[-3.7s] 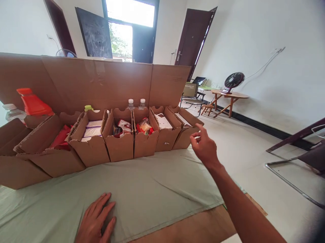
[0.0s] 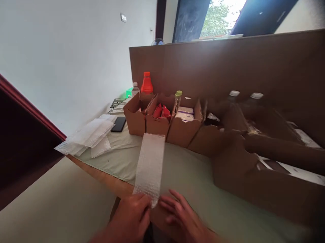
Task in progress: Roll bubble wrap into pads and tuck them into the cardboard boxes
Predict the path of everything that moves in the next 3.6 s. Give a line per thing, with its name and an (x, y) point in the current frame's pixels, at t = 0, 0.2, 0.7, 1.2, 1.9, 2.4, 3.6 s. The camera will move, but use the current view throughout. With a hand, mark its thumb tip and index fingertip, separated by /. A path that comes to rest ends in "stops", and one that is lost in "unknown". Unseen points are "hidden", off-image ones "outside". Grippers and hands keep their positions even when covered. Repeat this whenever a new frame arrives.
narrow bubble wrap strip: (150, 167) (158, 180) (170, 200) (173, 190) (175, 189) (175, 191) (174, 198)
left hand: (143, 207)/(147, 212) (157, 222)/(160, 228) (149, 208)/(155, 210) (141, 213)/(153, 195) (156, 204)/(160, 188) (159, 208)/(163, 202) (163, 206)/(168, 202)

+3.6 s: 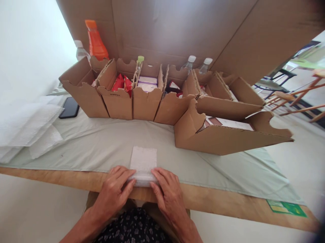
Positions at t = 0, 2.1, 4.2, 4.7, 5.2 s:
narrow bubble wrap strip: (143, 167) (236, 166) (220, 117) (180, 156) (273, 181)
open cardboard box with white carton: (226, 130) (226, 130) outside (223, 157) (283, 171)
right hand: (156, 184)/(151, 175) (250, 168)/(244, 157) outside (254, 177)/(257, 161) outside/(312, 178)

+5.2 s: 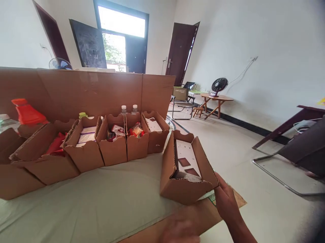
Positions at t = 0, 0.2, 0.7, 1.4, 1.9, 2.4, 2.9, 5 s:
narrow bubble wrap strip: (189, 178) (191, 177) (190, 178) (198, 146) (194, 138) hidden hidden hidden
open cardboard box with white carton: (185, 169) (186, 168) (186, 166) (191, 147) (189, 138) (182, 141) (173, 129) (167, 133)
open cardboard box with white carton: (155, 130) (155, 130) (155, 130) (155, 130) (155, 130) (155, 130) (155, 130) (138, 180)
left hand: (188, 239)/(193, 227) (151, 201)/(158, 194) (143, 196)/(149, 189) (143, 196)/(149, 190) (143, 196)/(149, 192) (143, 196)/(149, 192) (144, 194)/(149, 191) (102, 214)/(92, 192)
right hand: (207, 177)/(201, 165) (201, 196)/(207, 180) (195, 186)/(198, 171) (206, 151)/(208, 154) (200, 140)/(202, 144) (197, 143)/(198, 146) (182, 133)/(182, 133) (157, 199)/(163, 179)

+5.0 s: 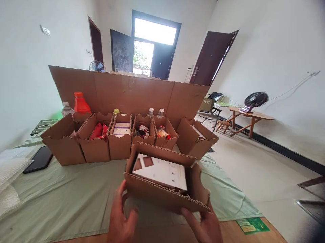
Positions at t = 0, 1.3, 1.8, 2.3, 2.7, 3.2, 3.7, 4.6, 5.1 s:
wide bubble wrap sheet: hidden hidden hidden (80, 208) (77, 216) (70, 219) (60, 219) (65, 232) outside
narrow bubble wrap strip: hidden outside outside (47, 210) (53, 203) (43, 191) outside outside outside
open cardboard box with white carton: (165, 180) (137, 156) stops
left hand: (131, 201)/(124, 179) outside outside outside (47, 236)/(48, 219) (10, 215)/(19, 210) outside outside outside

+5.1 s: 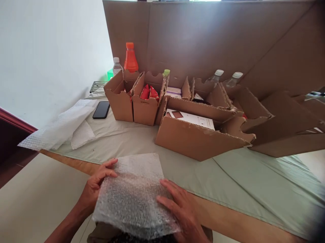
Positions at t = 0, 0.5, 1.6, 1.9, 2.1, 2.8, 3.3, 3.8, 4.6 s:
wide bubble wrap sheet: (135, 194) (140, 184) (146, 184) (157, 180) (153, 178) (154, 175) (154, 173) (156, 181) (155, 186)
left hand: (114, 180)/(116, 178) (110, 196)/(113, 198) (118, 166)/(120, 159) (135, 159)/(143, 146) (138, 210)/(156, 204) (143, 193)/(146, 181) (141, 193)/(149, 184) (144, 188)/(149, 181) (152, 193)/(154, 182)
right hand: (171, 208)/(159, 199) (165, 188)/(163, 184) (172, 194)/(177, 176) (177, 200)/(181, 180) (175, 198)/(168, 183) (170, 192)/(164, 179) (169, 183)/(166, 173) (165, 191)/(158, 182) (163, 202)/(159, 191)

